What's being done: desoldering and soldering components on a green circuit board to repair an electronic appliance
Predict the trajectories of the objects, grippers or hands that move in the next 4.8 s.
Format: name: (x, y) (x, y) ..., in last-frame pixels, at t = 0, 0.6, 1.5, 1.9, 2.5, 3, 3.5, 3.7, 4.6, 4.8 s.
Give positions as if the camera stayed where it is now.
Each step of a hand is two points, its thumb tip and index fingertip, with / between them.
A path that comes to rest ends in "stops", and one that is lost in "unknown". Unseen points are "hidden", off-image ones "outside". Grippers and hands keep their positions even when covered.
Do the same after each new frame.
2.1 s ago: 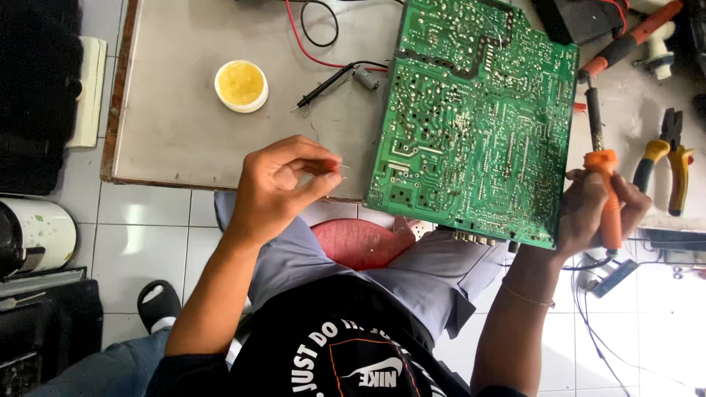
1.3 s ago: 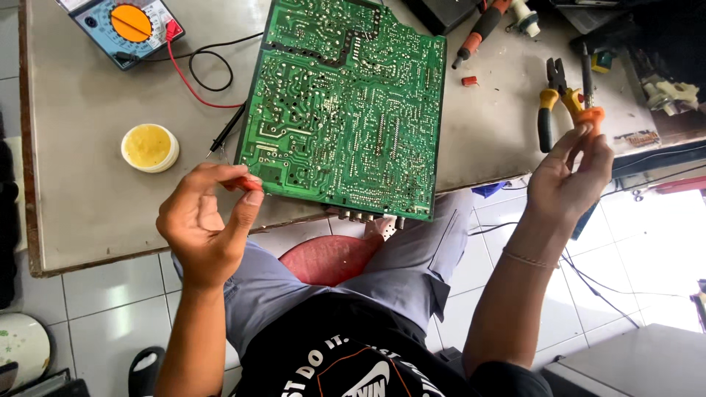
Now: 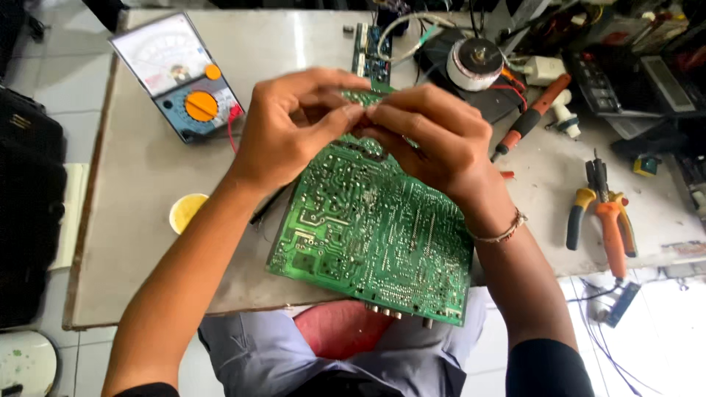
red film capacitor: (359, 111) (353, 119) (343, 122) (352, 127) (356, 137) (354, 137) (354, 133) (353, 131) (356, 136) (354, 141)
red film capacitor: (506, 174) (506, 174) (379, 107) (392, 124) hidden hidden hidden hidden hidden hidden
left hand: (362, 117)/(369, 89) (356, 129)/(351, 115) (345, 132)/(346, 109) (356, 138)/(355, 114) (358, 151)/(357, 127) (357, 143)/(351, 130) (358, 135)/(350, 129) (357, 135)/(351, 124) (360, 140)/(356, 130) (355, 145)/(354, 139)
right hand: (362, 131)/(369, 115) (519, 154)/(506, 154) (375, 118)/(380, 94) (384, 129)/(391, 120) (370, 139)/(366, 139) (369, 142)/(367, 146) (369, 136)/(370, 149) (367, 137)/(363, 143) (370, 142)/(361, 144) (368, 147)/(364, 149)

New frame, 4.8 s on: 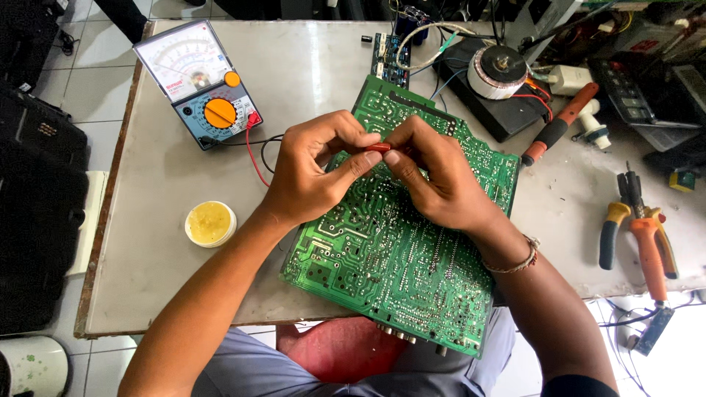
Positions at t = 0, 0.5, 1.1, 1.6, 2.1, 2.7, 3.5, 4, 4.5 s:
red film capacitor: (377, 147) (372, 146) (363, 145) (373, 167) (384, 185) (382, 181) (383, 181) (383, 180) (381, 150)
red film capacitor: hidden hidden (413, 122) (413, 162) (421, 183) (412, 183) (412, 183) (412, 182) (403, 173)
left hand: (378, 151)/(377, 145) (361, 140)/(381, 137) (366, 157)/(373, 132) (371, 179)/(374, 154) (379, 201)/(379, 177) (378, 197)/(375, 173) (378, 199)/(375, 172) (378, 199)/(375, 172) (377, 168)/(370, 146)
right hand: (390, 153)/(386, 155) (383, 152)/(380, 159) (411, 130)/(404, 107) (408, 176)/(410, 147) (403, 200)/(422, 172) (397, 196)/(413, 178) (395, 193)/(413, 178) (399, 191)/(412, 177) (395, 167)/(405, 148)

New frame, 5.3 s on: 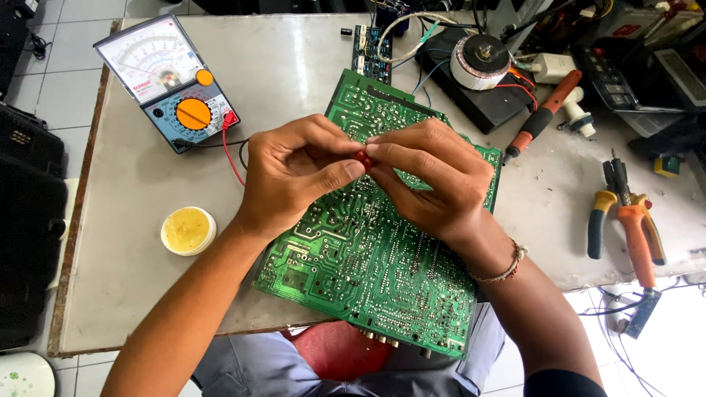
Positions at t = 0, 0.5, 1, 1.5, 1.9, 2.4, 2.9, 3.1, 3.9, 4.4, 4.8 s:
large green circuit board: (377, 221) (377, 221) (377, 221) (377, 221) (377, 221) (377, 221) (382, 217) (386, 211) (363, 203) (367, 199) (370, 200)
red film capacitor: (360, 158) (362, 159) (368, 164) (363, 167) (371, 178) (465, 165) (531, 156) (539, 159) stops
red film capacitor: (367, 162) (369, 166) (375, 167) (373, 173) (371, 177) (457, 172) (515, 168) (530, 167) stops
left hand: (362, 170)/(357, 151) (357, 164)/(355, 156) (363, 166)/(351, 156) (361, 165)/(346, 161) (354, 185)/(313, 147) (307, 125)/(291, 118) (298, 106)/(282, 104) (314, 113)/(300, 109) (320, 139)/(305, 130) stops
right hand: (363, 163)/(371, 153) (357, 169)/(368, 156) (360, 163)/(363, 153) (360, 158)/(350, 139) (362, 186)/(349, 165) (522, 139)/(530, 126) (519, 157)/(532, 153) (474, 194)/(493, 171) (554, 121)/(556, 118) (568, 125)/(563, 125) (562, 136)/(559, 126)

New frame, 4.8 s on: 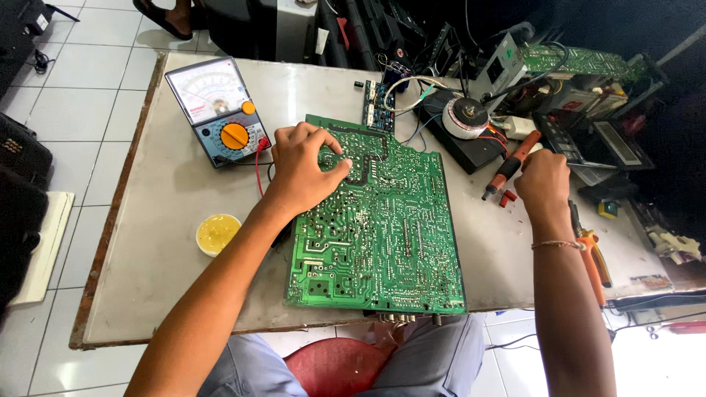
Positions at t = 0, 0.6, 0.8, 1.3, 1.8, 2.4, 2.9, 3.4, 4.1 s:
left hand: (344, 166)/(334, 156) (345, 168)/(333, 157) (344, 168)/(333, 159) (337, 164)/(334, 158) (342, 162)/(338, 155) (348, 166)/(342, 156) (349, 166)/(342, 160) (350, 171)/(342, 165) (354, 174)/(347, 165)
right hand: (528, 180)/(525, 172) (368, 93)/(363, 80) (362, 93)/(354, 86) (409, 117)/(394, 102) (497, 249)/(476, 231) (475, 252)/(479, 244) (384, 96)/(391, 104) (467, 108)/(466, 108) (515, 154)/(507, 147)

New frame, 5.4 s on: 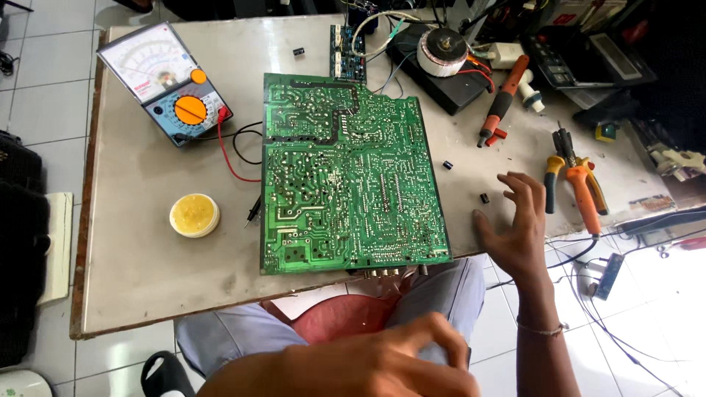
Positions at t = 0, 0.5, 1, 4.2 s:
large green circuit board: (351, 176) (351, 176) (351, 176) (353, 53)
right hand: (475, 212)/(498, 175) (481, 212)/(493, 191) (482, 204)/(492, 191) (443, 93)/(457, 118)

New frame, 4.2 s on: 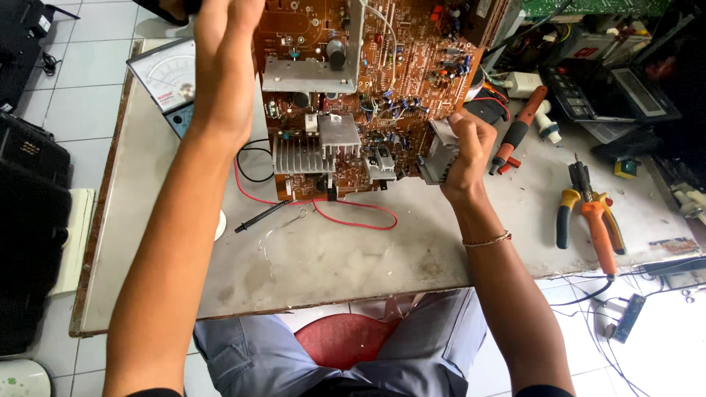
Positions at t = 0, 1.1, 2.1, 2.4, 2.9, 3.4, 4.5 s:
large green circuit board: (370, 72) (364, 72) (364, 86) (365, 91) (359, 84) (360, 74) (381, 80)
right hand: (454, 116)/(467, 142) (513, 119)/(512, 105) (493, 136)/(500, 119) (501, 143)/(498, 127) (499, 133)/(510, 107) (449, 77)/(441, 57) (459, 92)/(465, 104)

